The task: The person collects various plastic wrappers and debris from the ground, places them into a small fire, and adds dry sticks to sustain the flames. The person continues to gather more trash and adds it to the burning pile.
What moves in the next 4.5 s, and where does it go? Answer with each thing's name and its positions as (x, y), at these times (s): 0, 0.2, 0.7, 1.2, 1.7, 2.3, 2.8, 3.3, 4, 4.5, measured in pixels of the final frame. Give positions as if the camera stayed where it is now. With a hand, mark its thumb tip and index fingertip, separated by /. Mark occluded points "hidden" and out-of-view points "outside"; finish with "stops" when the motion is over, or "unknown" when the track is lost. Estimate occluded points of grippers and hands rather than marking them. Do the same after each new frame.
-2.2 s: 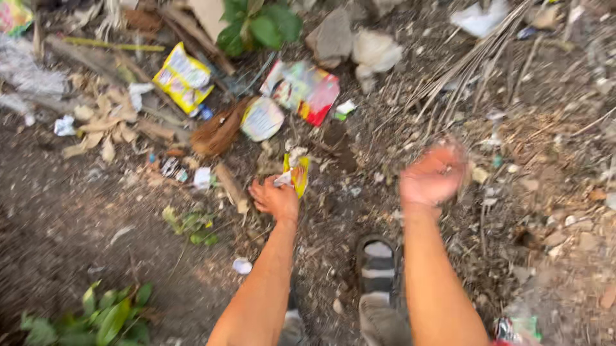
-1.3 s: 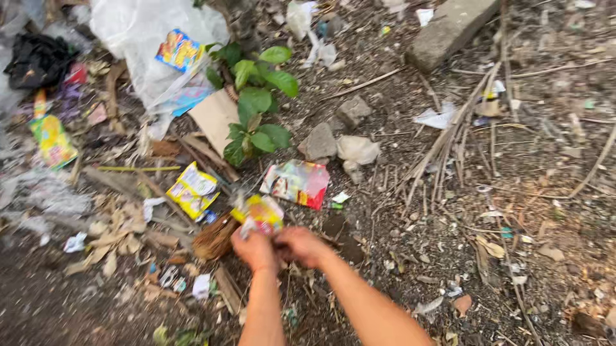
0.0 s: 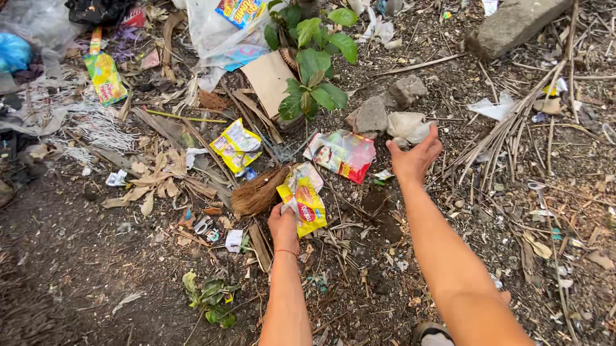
yellow wrapper with red logo: (304, 206) (301, 205) (278, 196) (285, 172) hidden hidden hidden hidden hidden hidden
crumpled beige plastic bag: (408, 128) (406, 123) (342, 154) (331, 161) (284, 182) (304, 195) (263, 186) (183, 235) (187, 268) (178, 274)
red and white clear food packet: (341, 154) (341, 154) (320, 147) (307, 152) (249, 174) (274, 177) (225, 181) (142, 243) (153, 268) (143, 276)
left hand: (291, 208)/(291, 201) (290, 206)/(290, 198) (270, 199)/(263, 191) (282, 176)/(274, 166) (272, 184)/(267, 178) (291, 199)/(287, 188) (250, 198)/(238, 189) (176, 245)/(169, 239) (177, 277)/(176, 265) (168, 283)/(168, 271)
right hand: (394, 143)/(423, 131) (400, 136)/(415, 130) (343, 163)/(367, 138) (331, 162)/(325, 158) (293, 189)/(291, 173) (310, 187)/(312, 176) (311, 186)/(308, 176) (248, 240)/(247, 228) (208, 218)/(204, 216) (208, 235)/(207, 225)

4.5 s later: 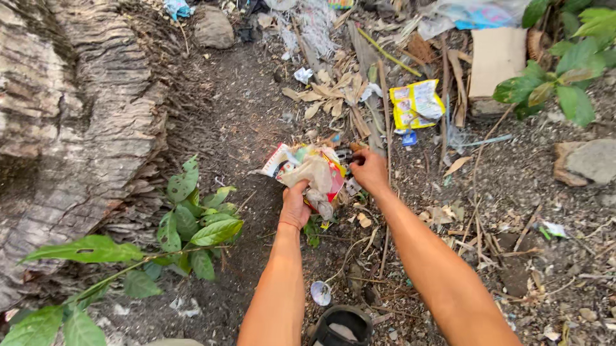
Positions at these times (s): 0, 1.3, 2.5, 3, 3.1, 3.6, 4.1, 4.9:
crumpled beige plastic bag: (313, 177) (559, 248) outside outside outside (573, 244) (559, 255) (542, 227)
red and white clear food packet: (287, 161) (549, 206) outside outside outside (584, 200) (547, 208) (524, 192)
left hand: (308, 178)/(310, 170) (551, 244)/(556, 229) (615, 344)/outside outside outside (566, 235)/(570, 218) (548, 245)/(550, 232) (517, 227)/(518, 213)
right hand: (352, 163)/(355, 155) (588, 266)/(593, 260) outside outside outside outside/(446, 336) outside (550, 236)/(548, 226)

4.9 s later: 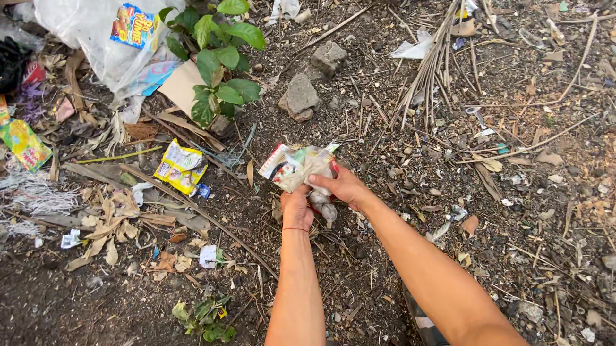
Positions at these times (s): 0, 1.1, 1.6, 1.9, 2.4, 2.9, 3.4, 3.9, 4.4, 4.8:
crumpled beige plastic bag: (314, 171) (318, 177) (388, 188) (447, 211) (432, 245) (429, 280) (508, 303) outside outside outside
red and white clear food packet: (284, 164) (279, 170) (352, 172) (408, 183) (391, 214) (385, 246) (468, 250) outside outside outside
orange pottery shard: (470, 225) (470, 225) (470, 225) (463, 248) (452, 290) hidden hidden hidden hidden hidden
left hand: (308, 183)/(303, 172) (307, 175)/(304, 171) (378, 184)/(368, 178) (435, 199)/(424, 192) (426, 241)/(413, 227) (423, 277)/(415, 262) (505, 299)/(495, 281) outside outside outside
right hand: (312, 180)/(314, 168) (330, 166)/(327, 162) (425, 183)/(432, 171) (469, 241)/(478, 222) (458, 290)/(455, 291) outside (527, 315)/(524, 294) outside outside outside

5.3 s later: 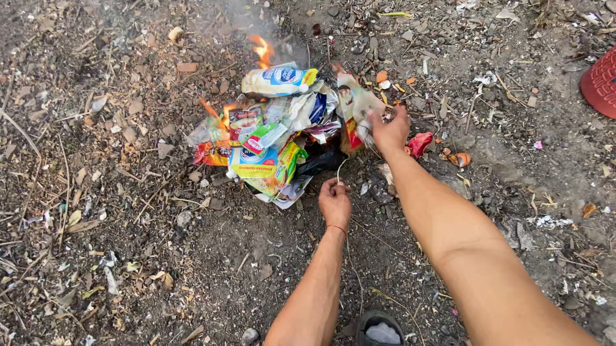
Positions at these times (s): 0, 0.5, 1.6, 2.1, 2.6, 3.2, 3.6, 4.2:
crumpled beige plastic bag: (367, 109) (355, 108) (354, 103) hidden hidden hidden (409, 95) (409, 95)
red and white clear food packet: (348, 111) (351, 127) (348, 121) (398, 91) (403, 85) (398, 84) (365, 97) (355, 115)
thin curved pale twig: (340, 169) (335, 179) (313, 154) (335, 151) (356, 147) (358, 148) hidden hidden
left hand: (341, 183)/(342, 181) (328, 195)/(330, 193) (306, 166)/(306, 162) (306, 127)/(281, 106) (374, 183)/(372, 165) (371, 180)/(369, 163) (368, 184)/(367, 170) (353, 166)/(346, 143)
right hand: (372, 113)/(394, 110) (364, 141)/(362, 118) (368, 114)/(367, 109) (407, 112)/(405, 107) (441, 130)/(442, 126) (403, 101)/(407, 94) (376, 123)/(369, 115) (356, 153)/(349, 145)

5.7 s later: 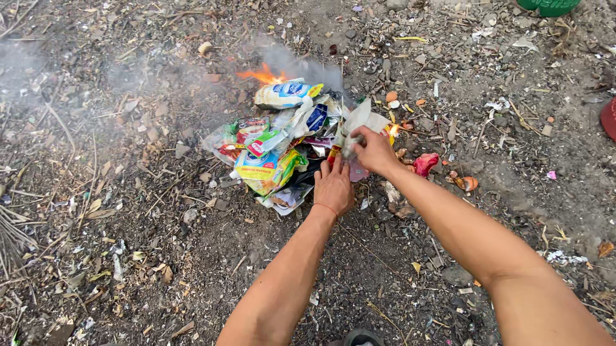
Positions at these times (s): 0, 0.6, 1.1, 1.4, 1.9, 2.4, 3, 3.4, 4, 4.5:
left hand: (347, 186)/(345, 163) (341, 191)/(338, 167) (341, 195)/(343, 172) (341, 196)/(343, 170) (341, 196)/(343, 170) (341, 197)/(345, 168) (343, 195)/(345, 169) (344, 193)/(346, 168) (345, 198)/(348, 172) (355, 198)/(356, 172)
right hand: (354, 147)/(354, 135) (349, 144)/(351, 128) (353, 144)/(357, 130) (352, 141)/(359, 132) (351, 146)/(356, 133) (360, 141)/(364, 134) (364, 143)/(366, 135) (368, 140)/(368, 133) (368, 146)/(361, 135) (374, 148)/(370, 139)

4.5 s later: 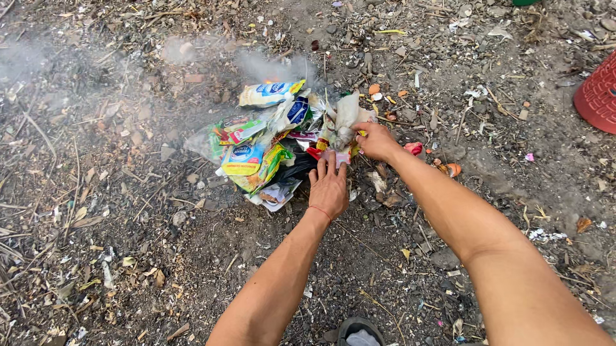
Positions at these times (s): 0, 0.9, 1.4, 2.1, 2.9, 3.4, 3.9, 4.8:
crumpled pink-red wrapper: (413, 148) (405, 154) (414, 163) (427, 177) stops
thin dark twig: hidden (361, 240) (361, 240) (361, 240) (361, 240) (333, 230) (340, 211) hidden
left hand: (342, 188)/(341, 162) (357, 198)/(358, 178) (357, 194)/(358, 173) (354, 197)/(352, 181) (336, 218)/(334, 201) (308, 234)/(306, 223) (307, 223)/(305, 212) (325, 142)/(326, 128)
right hand: (359, 138)/(354, 130) (407, 147)/(401, 142) (386, 136)/(385, 130) (420, 152)/(414, 150) (370, 183)/(368, 180) (317, 218)/(322, 211) (352, 216)/(359, 209) (412, 160)/(413, 164)

